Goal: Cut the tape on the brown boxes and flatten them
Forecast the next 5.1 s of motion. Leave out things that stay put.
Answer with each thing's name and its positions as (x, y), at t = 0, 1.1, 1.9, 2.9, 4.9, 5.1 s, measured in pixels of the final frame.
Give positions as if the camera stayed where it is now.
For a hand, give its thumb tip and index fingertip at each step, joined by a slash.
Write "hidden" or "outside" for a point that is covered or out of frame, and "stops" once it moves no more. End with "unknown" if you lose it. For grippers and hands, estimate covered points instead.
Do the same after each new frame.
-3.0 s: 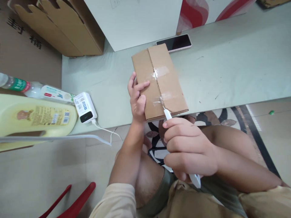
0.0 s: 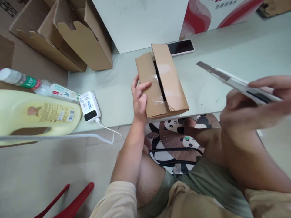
brown cardboard box: (161, 82) (155, 79) (167, 77) (172, 76) (149, 84) (171, 92)
white utility knife: (239, 84) (191, 86) stops
right hand: outside/(228, 89) (182, 99)/(174, 90) (188, 101)/(198, 75) (208, 86)/(203, 85) (229, 75)/(206, 78) (210, 87)/(202, 84)

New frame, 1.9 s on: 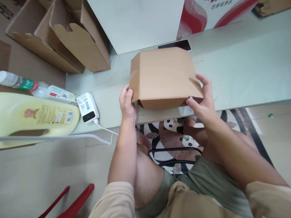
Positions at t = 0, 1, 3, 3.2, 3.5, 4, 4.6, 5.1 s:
brown cardboard box: (165, 78) (169, 76) (146, 84) (166, 91) (173, 94) (179, 89) (239, 47) outside
left hand: (128, 89)/(133, 85) (130, 88)/(137, 94) (130, 92)/(127, 89) (143, 106)/(139, 100) (150, 120)/(154, 112) (151, 118)/(157, 105) (153, 102)/(151, 92) (153, 103)/(154, 94)
right hand: (185, 101)/(194, 75) (204, 85)/(200, 84) (225, 75)/(203, 77) (207, 87)/(200, 84) (203, 91)/(202, 90) (213, 87)/(210, 86) (277, 75)/(266, 77) outside

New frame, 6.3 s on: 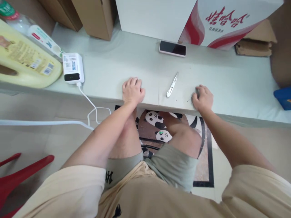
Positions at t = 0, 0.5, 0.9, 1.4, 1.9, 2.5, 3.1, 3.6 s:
brown cardboard box: (95, 18) (95, 18) (95, 18) (95, 18) (89, 3) (135, 56) (149, 66) (163, 81)
left hand: (141, 89)/(143, 82) (141, 89)/(143, 81) (141, 89)/(143, 81) (115, 37)/(116, 42) (99, 9)/(101, 8) (167, 85)/(162, 86) (115, 45)/(116, 33) (131, 76)/(133, 73)
right hand: (194, 94)/(195, 87) (195, 95)/(196, 88) (195, 95)/(195, 88) (194, 95)/(194, 88) (194, 95)/(194, 89) (195, 94)/(194, 88) (167, 95)/(173, 75) (180, 95)/(187, 78)

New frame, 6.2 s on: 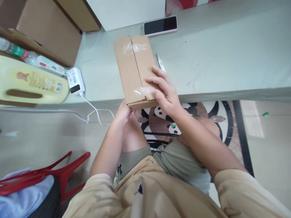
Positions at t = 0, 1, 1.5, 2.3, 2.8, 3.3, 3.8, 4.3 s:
white utility knife: (161, 64) (164, 75) (185, 67) (175, 113) (171, 106) (180, 109) (174, 110) (196, 107)
right hand: (153, 91)/(143, 80) (165, 78)/(165, 76) (186, 79)/(178, 67) (169, 120)/(159, 110) (165, 103)/(158, 100) (175, 105)/(163, 103) (168, 105)/(159, 102) (195, 120)/(181, 98)

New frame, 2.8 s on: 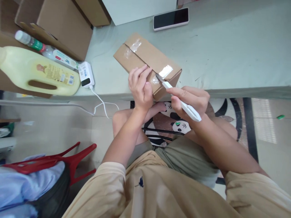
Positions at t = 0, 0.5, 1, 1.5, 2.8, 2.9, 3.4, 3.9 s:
white utility knife: (178, 97) (187, 100) (180, 101) (205, 96) (183, 61) stops
brown cardboard box: (148, 65) (148, 64) (148, 63) (148, 64) (140, 72) (145, 68) (152, 65) (152, 63)
left hand: (148, 84)/(151, 70) (148, 86)/(152, 70) (146, 84)/(151, 70) (148, 86)/(151, 70) (126, 87)/(127, 88) (130, 88)/(129, 88) (130, 96)/(127, 87) (133, 94)/(133, 89)
right hand: (173, 94)/(165, 92) (183, 95)/(170, 94) (175, 95)/(166, 93) (203, 110)/(189, 88) unknown

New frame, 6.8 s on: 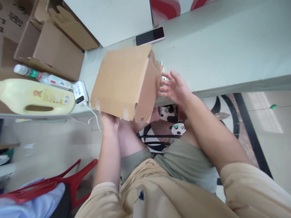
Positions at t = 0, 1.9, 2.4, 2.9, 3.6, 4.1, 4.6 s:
brown cardboard box: hidden (164, 73) outside outside stops
brown cardboard box: (52, 48) (52, 48) (52, 48) (52, 48) (52, 48) (48, 55) (92, 53)
right hand: (169, 69)/(157, 75) (191, 73)/(190, 74) outside unknown

